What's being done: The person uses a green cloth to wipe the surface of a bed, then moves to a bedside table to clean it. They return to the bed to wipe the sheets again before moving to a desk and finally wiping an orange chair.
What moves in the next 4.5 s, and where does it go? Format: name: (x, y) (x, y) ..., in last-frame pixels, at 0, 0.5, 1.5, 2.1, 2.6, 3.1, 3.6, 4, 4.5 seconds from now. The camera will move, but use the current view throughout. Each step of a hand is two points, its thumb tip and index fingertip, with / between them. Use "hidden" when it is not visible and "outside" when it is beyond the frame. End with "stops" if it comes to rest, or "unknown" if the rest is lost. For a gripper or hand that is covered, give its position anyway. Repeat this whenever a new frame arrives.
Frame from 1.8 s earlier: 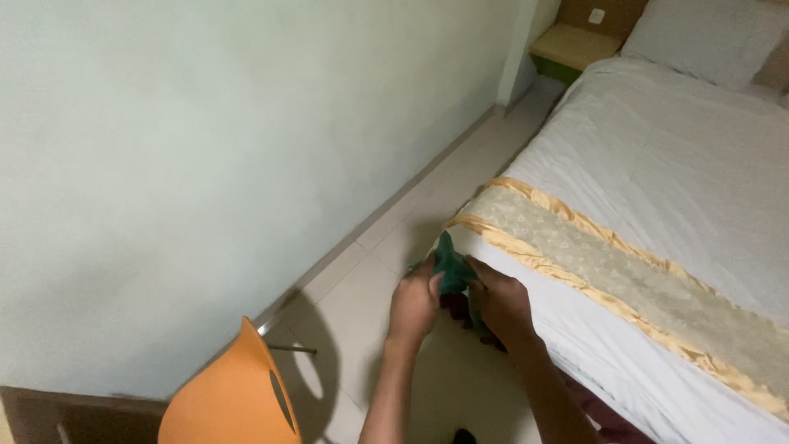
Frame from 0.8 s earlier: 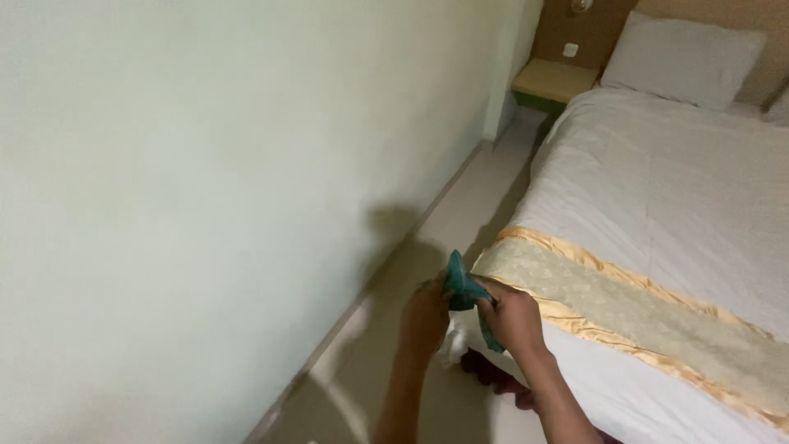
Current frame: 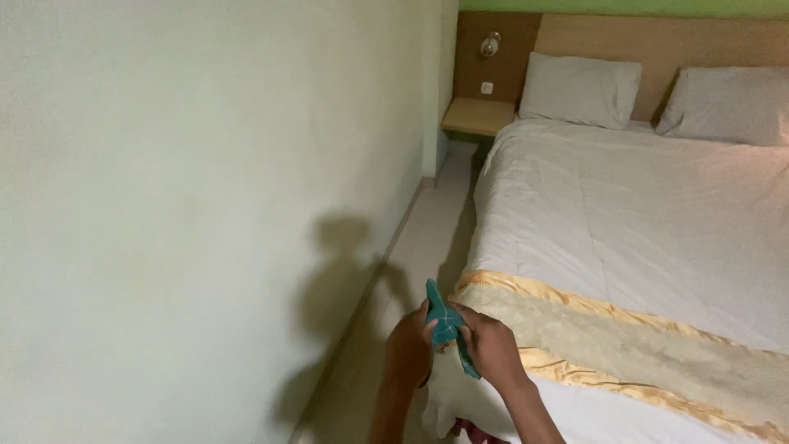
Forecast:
green checked cloth: (444, 322) (448, 247) (446, 237) (456, 222) (495, 200) (525, 167) (523, 137) (517, 120) (528, 86)
left hand: (433, 319)/(431, 302) (439, 247)/(439, 231) (438, 241)/(445, 224) (443, 224)/(451, 217) (477, 203)/(488, 193) (511, 169)/(516, 157) (512, 140)/(520, 131) (503, 127)/(516, 114) (518, 88)/(523, 80)
right hand: (461, 327)/(451, 300) (462, 258)/(457, 239) (457, 242)/(455, 223) (474, 232)/(471, 212) (511, 209)/(518, 195) (541, 176)/(542, 160) (538, 143)/(542, 127) (527, 125)/(529, 109) (540, 91)/(542, 78)

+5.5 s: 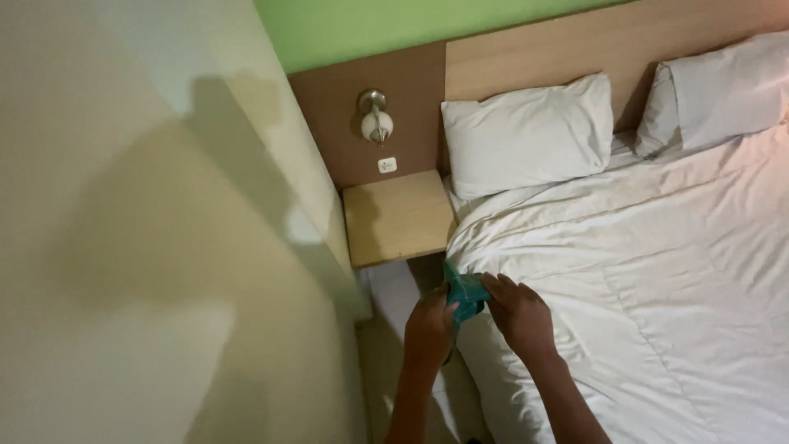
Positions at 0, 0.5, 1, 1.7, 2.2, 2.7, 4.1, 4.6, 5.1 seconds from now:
green checked cloth: (465, 295) (456, 264) (454, 262) (443, 240) (458, 237) (463, 248) (468, 254) stops
left hand: (454, 302)/(447, 287) (446, 275)/(440, 261) (445, 267)/(439, 254) (434, 252)/(429, 239) (451, 247)/(448, 234) (452, 247)/(442, 242) (467, 254)/(452, 241) stops
right hand: (492, 300)/(485, 277) (481, 269)/(474, 250) (475, 261)/(468, 245) (466, 251)/(454, 236) (471, 242)/(464, 233) (477, 243)/(479, 237) (472, 251)/(477, 234) (472, 252)/(479, 234) (473, 254)/(470, 242)

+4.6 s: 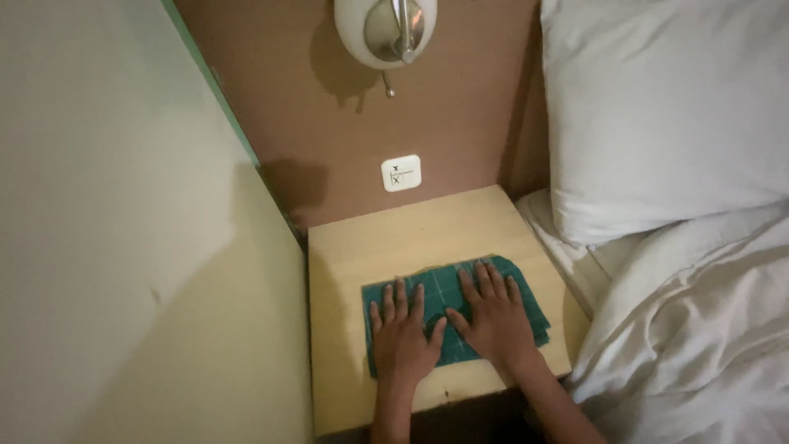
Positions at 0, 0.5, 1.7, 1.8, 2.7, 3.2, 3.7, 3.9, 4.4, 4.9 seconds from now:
green checked cloth: (448, 316) (447, 316) (440, 297) (438, 294) (431, 284) (425, 260) (421, 250) (428, 251) (439, 242) (438, 249)
left hand: (443, 316)/(415, 285) (441, 317)/(414, 284) (435, 301)/(410, 272) (431, 298)/(408, 268) (424, 286)/(399, 259) (418, 262)/(397, 237) (413, 251)/(392, 227) (419, 250)/(397, 228) (431, 245)/(408, 223) (430, 250)/(407, 226)
right hand: (450, 308)/(468, 270) (451, 314)/(448, 285) (442, 302)/(444, 270) (440, 297)/(441, 266) (430, 286)/(435, 252) (423, 261)/(431, 230) (417, 254)/(425, 221) (425, 251)/(431, 221) (437, 243)/(442, 215) (435, 253)/(447, 219)

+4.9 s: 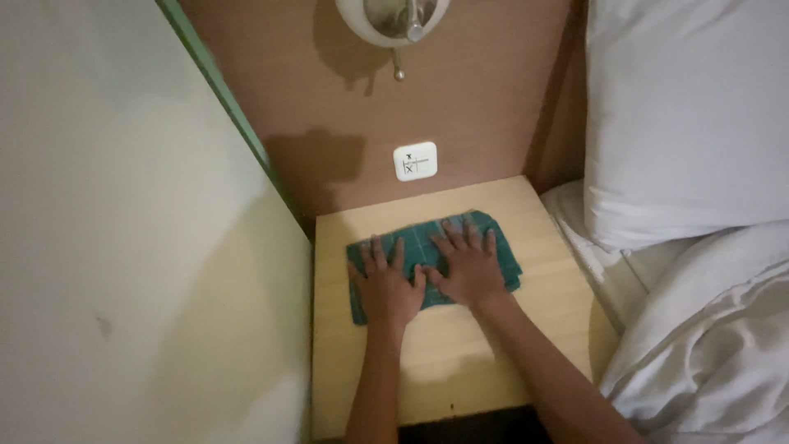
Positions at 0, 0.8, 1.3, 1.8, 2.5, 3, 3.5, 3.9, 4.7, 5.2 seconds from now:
green checked cloth: (428, 264) (433, 256) (436, 238) (439, 227) (444, 221) (443, 223) (449, 221) (447, 236) (432, 228) (425, 237)
left hand: (419, 266)/(394, 238) (424, 258)/(402, 228) (427, 240)/(405, 211) (431, 228)/(411, 201) (437, 222)/(418, 195) (436, 222)/(418, 197) (440, 222)/(421, 197) (438, 235)/(419, 209) (424, 228)/(405, 201) (415, 238)/(398, 210)
right hand: (424, 269)/(438, 231) (431, 260)/(445, 222) (432, 239)/(445, 204) (439, 227)/(452, 196) (443, 221)/(463, 186) (441, 223)/(460, 189) (445, 223)/(464, 187) (445, 236)/(465, 201) (429, 228)/(448, 192) (422, 237)/(446, 204)

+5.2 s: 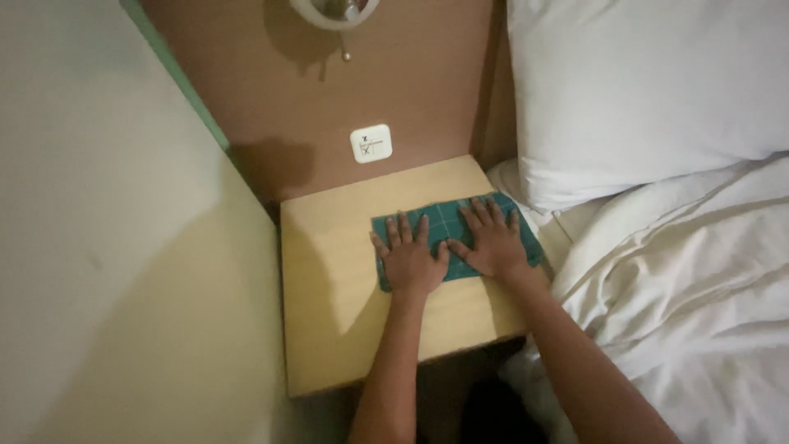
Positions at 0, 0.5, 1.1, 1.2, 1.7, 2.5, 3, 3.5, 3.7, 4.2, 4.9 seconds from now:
green checked cloth: (451, 242) (462, 238) (462, 240) (459, 258) (435, 267) (422, 288) (421, 274) (424, 271) (425, 266) (425, 265) (426, 255)
left hand: (443, 244)/(420, 216) (455, 239)/(430, 212) (452, 243)/(422, 215) (451, 262)/(420, 233) (426, 271)/(397, 244) (411, 290)/(382, 265) (411, 279)/(382, 256) (414, 275)/(383, 254) (416, 267)/(393, 250) (414, 264)/(401, 246) (416, 250)/(404, 234)
right hand: (448, 243)/(467, 205) (460, 238)/(475, 200) (459, 241)/(474, 202) (457, 258)/(471, 216) (432, 268)/(444, 225) (418, 285)/(430, 245) (418, 273)/(428, 235) (419, 269)/(430, 232) (420, 262)/(426, 231) (426, 257)/(429, 244) (427, 245)/(431, 231)

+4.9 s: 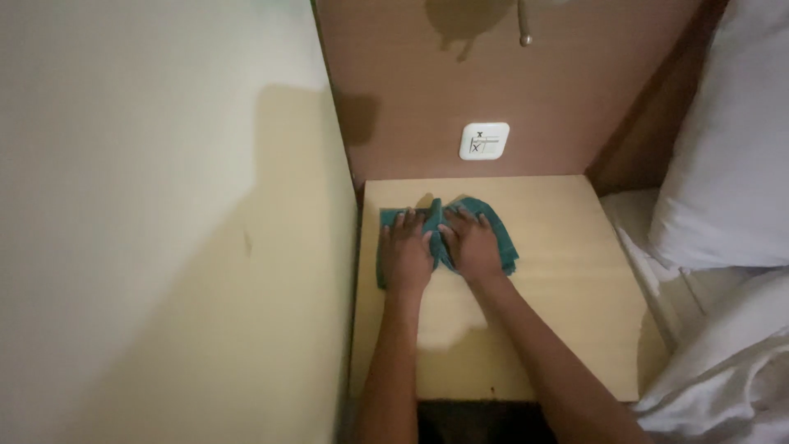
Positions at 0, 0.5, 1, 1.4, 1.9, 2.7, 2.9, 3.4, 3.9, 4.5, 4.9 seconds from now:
green checked cloth: (439, 239) (445, 229) (441, 224) (435, 231) (438, 229) (443, 251) (452, 264) (461, 261) (468, 251) (445, 225) (411, 215)
left hand: (429, 232)/(419, 212) (430, 217)/(426, 199) (425, 216)/(417, 197) (419, 228)/(409, 210) (423, 227)/(411, 209) (428, 256)/(409, 231) (442, 273)/(413, 240) (457, 266)/(423, 237) (455, 252)/(427, 225) (427, 232)/(420, 200) (398, 234)/(387, 195)
right hand: (442, 229)/(448, 213) (447, 216)/(448, 201) (441, 220)/(445, 195) (436, 231)/(439, 208) (438, 229)/(441, 207) (445, 253)/(450, 225) (456, 266)/(467, 230) (463, 261)/(473, 224) (467, 248)/(489, 209) (451, 221)/(454, 205) (429, 221)/(430, 192)

